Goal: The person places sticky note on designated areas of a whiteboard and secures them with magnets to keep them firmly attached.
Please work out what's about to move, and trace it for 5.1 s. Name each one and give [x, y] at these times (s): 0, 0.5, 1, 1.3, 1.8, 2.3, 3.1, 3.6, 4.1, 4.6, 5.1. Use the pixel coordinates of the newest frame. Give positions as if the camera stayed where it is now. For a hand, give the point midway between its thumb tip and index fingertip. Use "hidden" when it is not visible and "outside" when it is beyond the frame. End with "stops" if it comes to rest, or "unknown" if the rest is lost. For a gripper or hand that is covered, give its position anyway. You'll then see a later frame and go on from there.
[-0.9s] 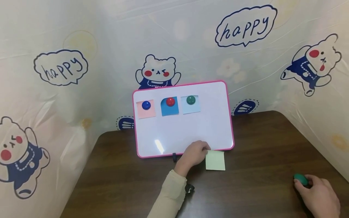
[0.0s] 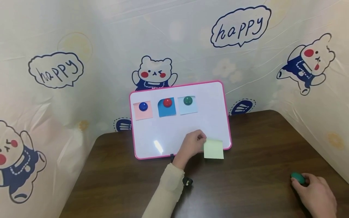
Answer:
light green sticky note: [214, 149] [213, 137] [214, 127] [214, 121] [212, 111] [211, 106] [212, 103] stops
left hand: [201, 139] [200, 127] [201, 117] [201, 112] [199, 103] [199, 98] stops

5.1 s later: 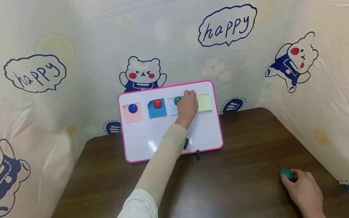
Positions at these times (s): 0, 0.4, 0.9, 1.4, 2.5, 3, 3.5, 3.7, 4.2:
round green magnet: [287, 174] [287, 174] [275, 168] [258, 152] [216, 111] [206, 103] [203, 100] stops
left hand: [191, 96] [192, 99] [193, 101] [193, 102] [193, 103] [193, 104] stops
right hand: [283, 174] [283, 174] [270, 167] [253, 153] [211, 111] [202, 103] [199, 100] stops

